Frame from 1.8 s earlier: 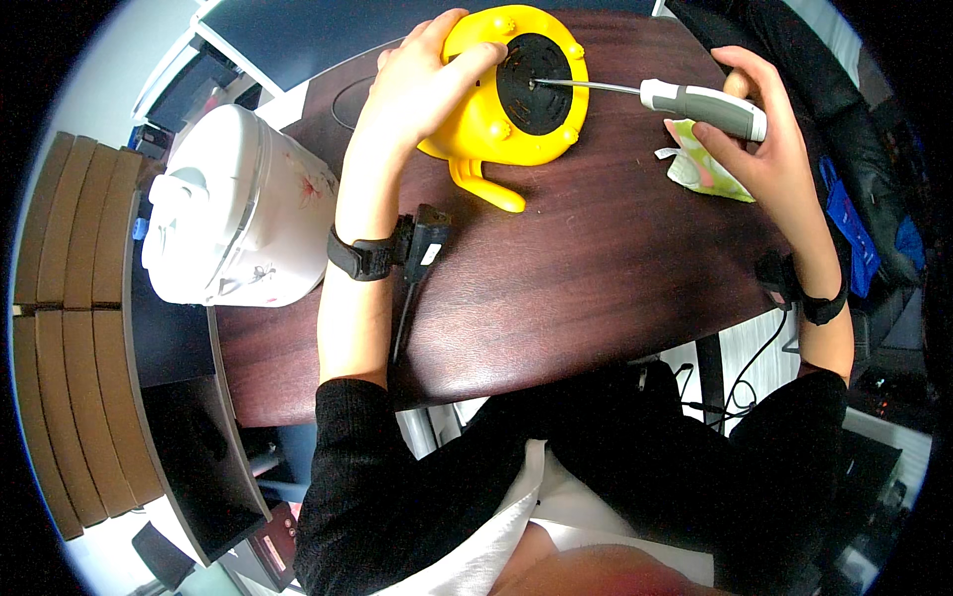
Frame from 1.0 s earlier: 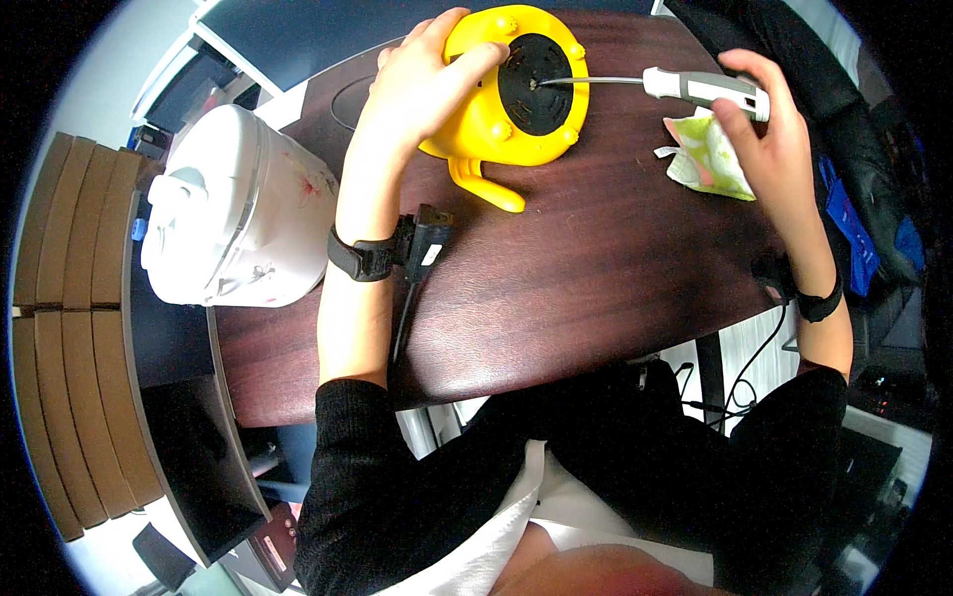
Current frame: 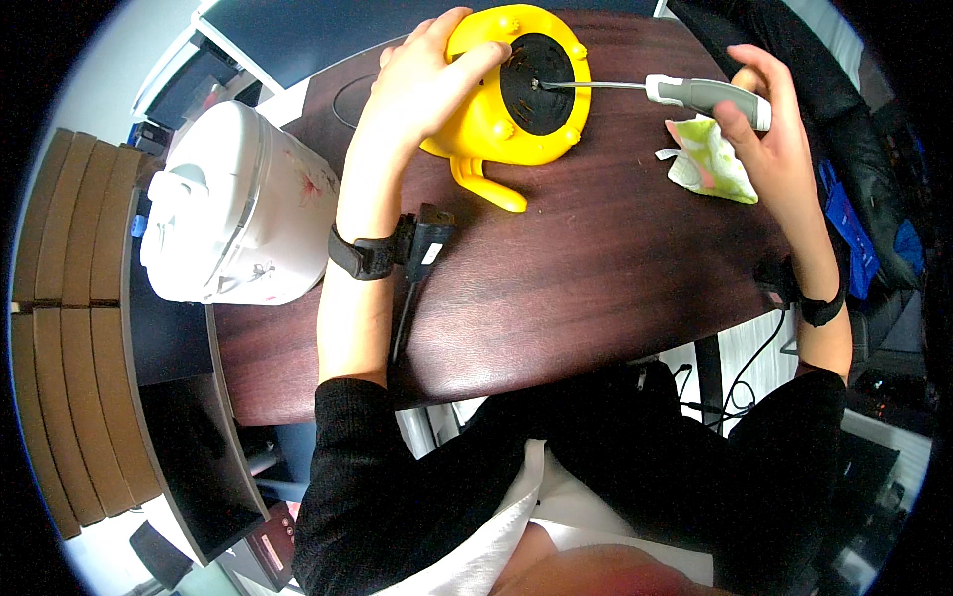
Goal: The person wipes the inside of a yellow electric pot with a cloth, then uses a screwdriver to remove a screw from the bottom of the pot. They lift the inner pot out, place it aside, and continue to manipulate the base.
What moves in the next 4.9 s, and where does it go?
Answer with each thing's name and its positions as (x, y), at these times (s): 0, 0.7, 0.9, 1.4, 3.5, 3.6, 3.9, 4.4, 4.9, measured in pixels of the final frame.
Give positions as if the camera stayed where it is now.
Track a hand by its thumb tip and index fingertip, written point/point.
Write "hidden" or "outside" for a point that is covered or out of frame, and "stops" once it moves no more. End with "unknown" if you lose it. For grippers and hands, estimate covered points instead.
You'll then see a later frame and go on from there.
right hand: (716, 93)/(727, 49) (732, 94)/(731, 48) (727, 92)/(725, 49) (719, 95)/(719, 62) (708, 111)/(724, 57) (707, 110)/(724, 57) (723, 99)/(728, 61) (732, 94)/(731, 59) (723, 101)/(722, 58)

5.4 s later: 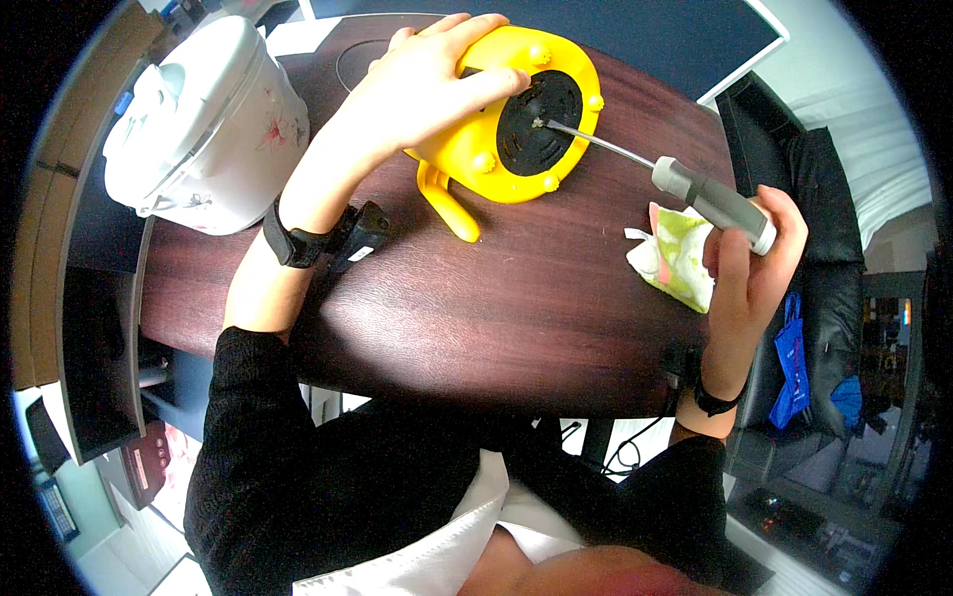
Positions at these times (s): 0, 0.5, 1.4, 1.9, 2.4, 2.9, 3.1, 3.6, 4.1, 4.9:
gray and white screwdriver: (670, 176) (667, 180) (666, 180) (666, 180) (663, 183) (669, 179) (666, 178) (664, 177) (667, 178) (697, 176)
right hand: (739, 219)/(756, 185) (716, 220)/(755, 184) (708, 222)/(739, 191) (714, 228)/(739, 183) (704, 219)/(738, 182) (713, 218)/(740, 184) (710, 219)/(734, 185) (714, 226)/(742, 177) (717, 216)/(739, 185) (741, 223)/(765, 193)

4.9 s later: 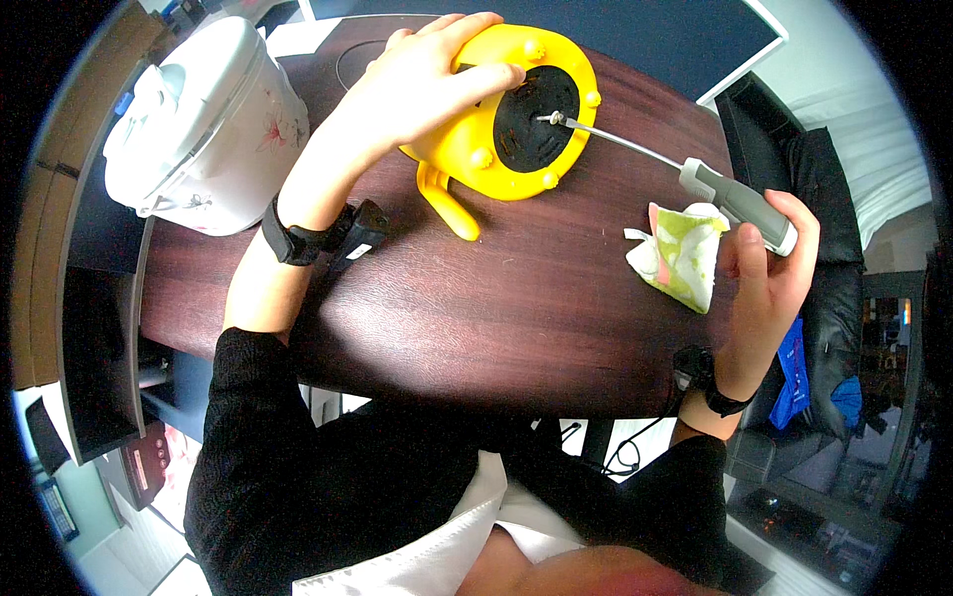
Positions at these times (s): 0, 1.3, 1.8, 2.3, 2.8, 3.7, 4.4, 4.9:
gray and white screwdriver: (695, 176) (668, 191) (678, 172) (653, 200) (648, 202) (648, 202) (647, 218) (579, 232)
green and white cloth: (677, 255) (677, 255) (677, 255) (677, 255) (677, 255) (677, 255) (667, 298) (707, 247)
small silver screw: (549, 118) (592, 196) (602, 189) stops
small pale washer: (558, 118) (576, 241) (576, 241) (576, 241) (575, 243) (611, 172) stops
left hand: (516, 73)/(482, 16) (513, 43)/(506, 21) (510, 44)/(497, 15) (513, 51)/(503, 20) (512, 54)/(490, 16) (490, 63)/(494, 25) (524, 70)/(502, 18) (530, 73)/(515, 22)
right hand: (740, 222)/(764, 192) (699, 191)/(711, 184) (709, 177)/(721, 174) (665, 228)/(687, 224) (568, 247)/(587, 237) (656, 175)/(676, 159) (661, 280)/(674, 251) (725, 221)/(727, 216)

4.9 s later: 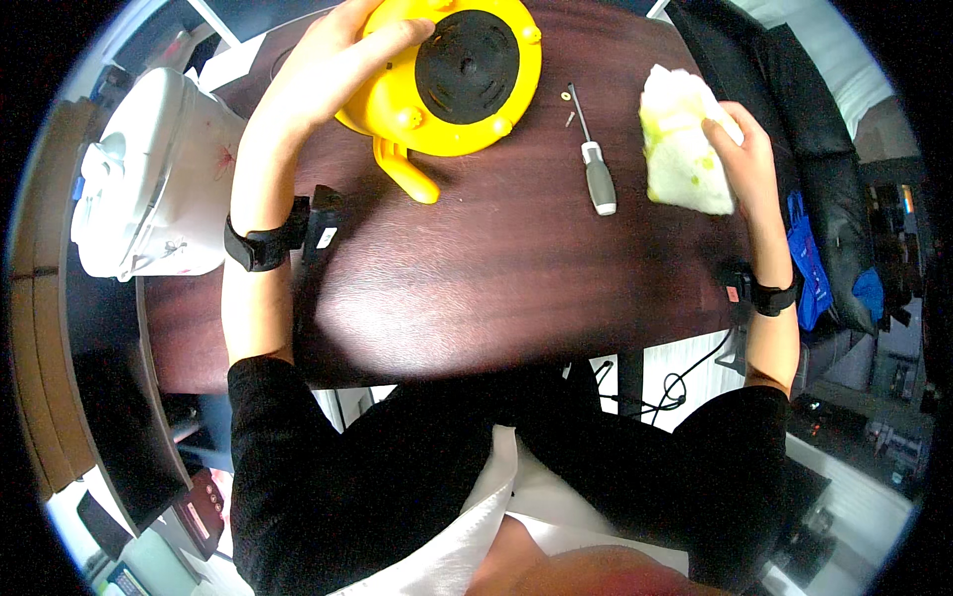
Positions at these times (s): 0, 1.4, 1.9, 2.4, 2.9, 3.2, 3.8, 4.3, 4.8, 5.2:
yellow electric pot body: (441, 77) (426, 63) (424, 62) (420, 67) (435, 69) (465, 98) (411, 100) (459, 169) (464, 169) (419, 148)
black inner pot: hidden hidden hidden hidden hidden hidden hidden (458, 113) (459, 79) (399, 110)
green and white cloth: (686, 143) (479, 45) (494, 79) (493, 101) (621, 102) (694, 164) (678, 226) (670, 237) (613, 207) (419, 20)
left hand: (444, 19)/outside (419, 6)/outside (416, 3)/outside (412, 6)/outside (427, 31)/outside (464, 114)/(462, 13) (470, 169)/(493, 67) (500, 191)/(494, 147) (459, 120)/(451, 128) (351, 80)/(373, 76)
right hand: (703, 122)/(704, 116) (511, 79)/(466, 44) (484, 96)/(454, 39) (453, 73)/(436, 72) (625, 94)/(563, 86) (682, 154)/(641, 121) (669, 201)/(636, 153) (654, 202)/(627, 148) (543, 176)/(555, 113) (397, 153)/outside

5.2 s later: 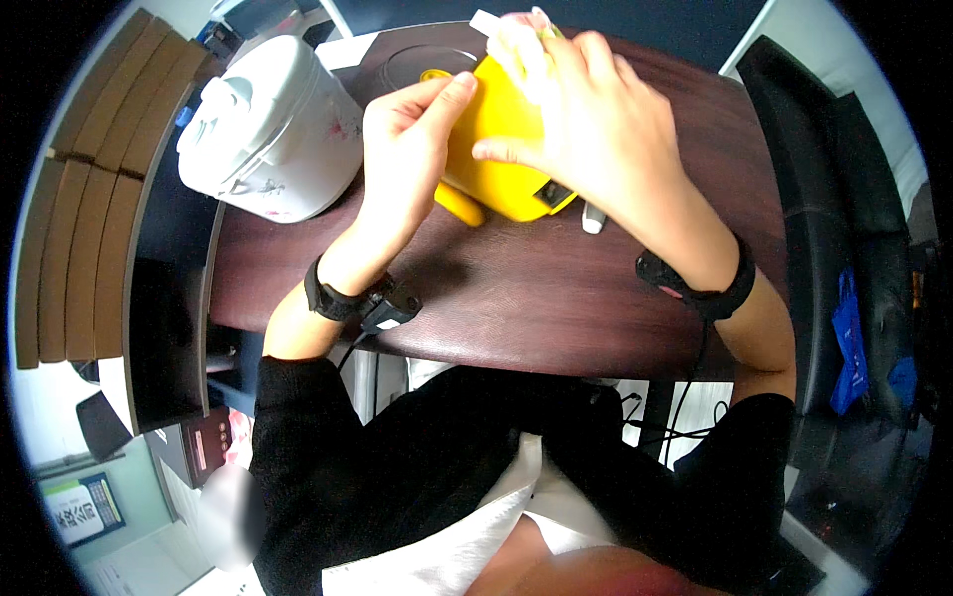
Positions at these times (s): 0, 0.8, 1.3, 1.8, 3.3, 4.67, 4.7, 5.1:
yellow electric pot body: (509, 149) (492, 158) (495, 157) (478, 168) (471, 179) stops
black inner pot: (499, 117) (419, 150) (422, 147) (429, 165) (440, 112) (467, 97) stops
green and white cloth: (524, 52) (453, 75) (463, 71) (399, 89) (479, 54) (599, 104) stops
left hand: (467, 85)/(482, 87) (408, 94)/(431, 96) (404, 111)/(426, 108) (409, 107)/(432, 93) (437, 54)/(467, 37) (485, 108)/(456, 103) (488, 114)/(455, 111) (503, 142)/(440, 150)
right hand: (492, 149)/(538, 33) (453, 129)/(446, 70) (474, 85)/(470, 51) (424, 114)/(394, 92) (512, 91)/(474, 77) (545, 49)/(529, 59) (537, 53)/(524, 62) (532, 26)/(520, 56)

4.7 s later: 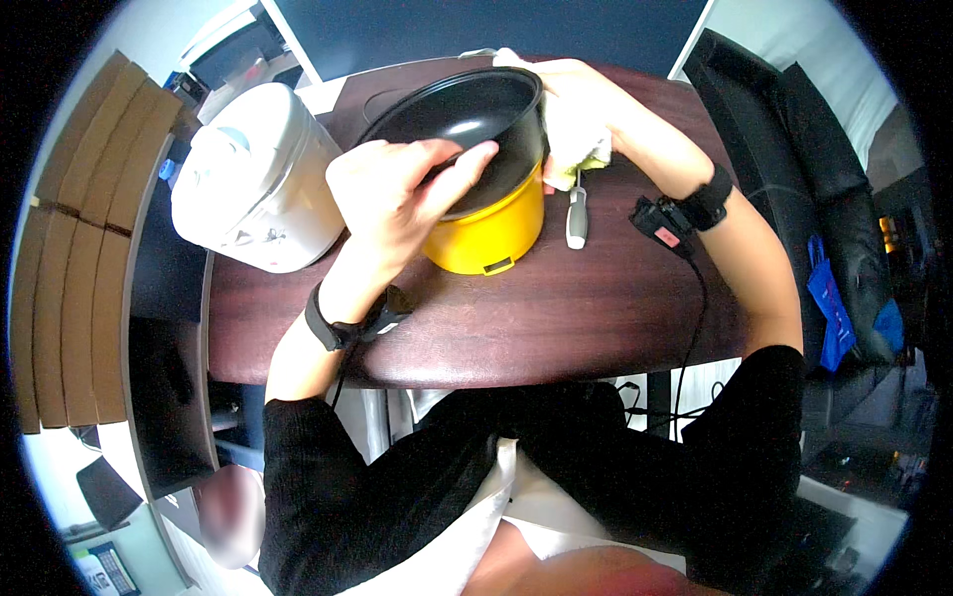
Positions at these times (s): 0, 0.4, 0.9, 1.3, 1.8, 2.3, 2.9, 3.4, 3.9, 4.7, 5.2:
black inner pot: (459, 140) (456, 140) (470, 139) (483, 147) (471, 121) (459, 124) (472, 136) (465, 125) (465, 130) (477, 133) (475, 138)
green and white cloth: (572, 131) (575, 131) (586, 128) (587, 98) (579, 145) (551, 154) (577, 116) (559, 161) (571, 143) (575, 153) (581, 152)
left hand: (488, 155)/(457, 154) (499, 178)/(446, 190) (518, 195)/(470, 203) (517, 234)/(468, 231) (473, 161)/(447, 165) (528, 126)/(489, 161) (497, 164)/(462, 195) (534, 153)/(500, 172) (514, 137)/(482, 175) (486, 154)/(466, 167) (519, 138)/(489, 175)
right hand: (513, 92)/(499, 100) (507, 66)/(497, 95) (512, 113)/(495, 76) (498, 85)/(472, 73) (535, 94)/(528, 97) (536, 78)/(520, 94) (531, 146)/(485, 89) (527, 97)/(521, 95) (531, 73)/(511, 94) (542, 99)/(531, 101) (532, 76)/(534, 103)

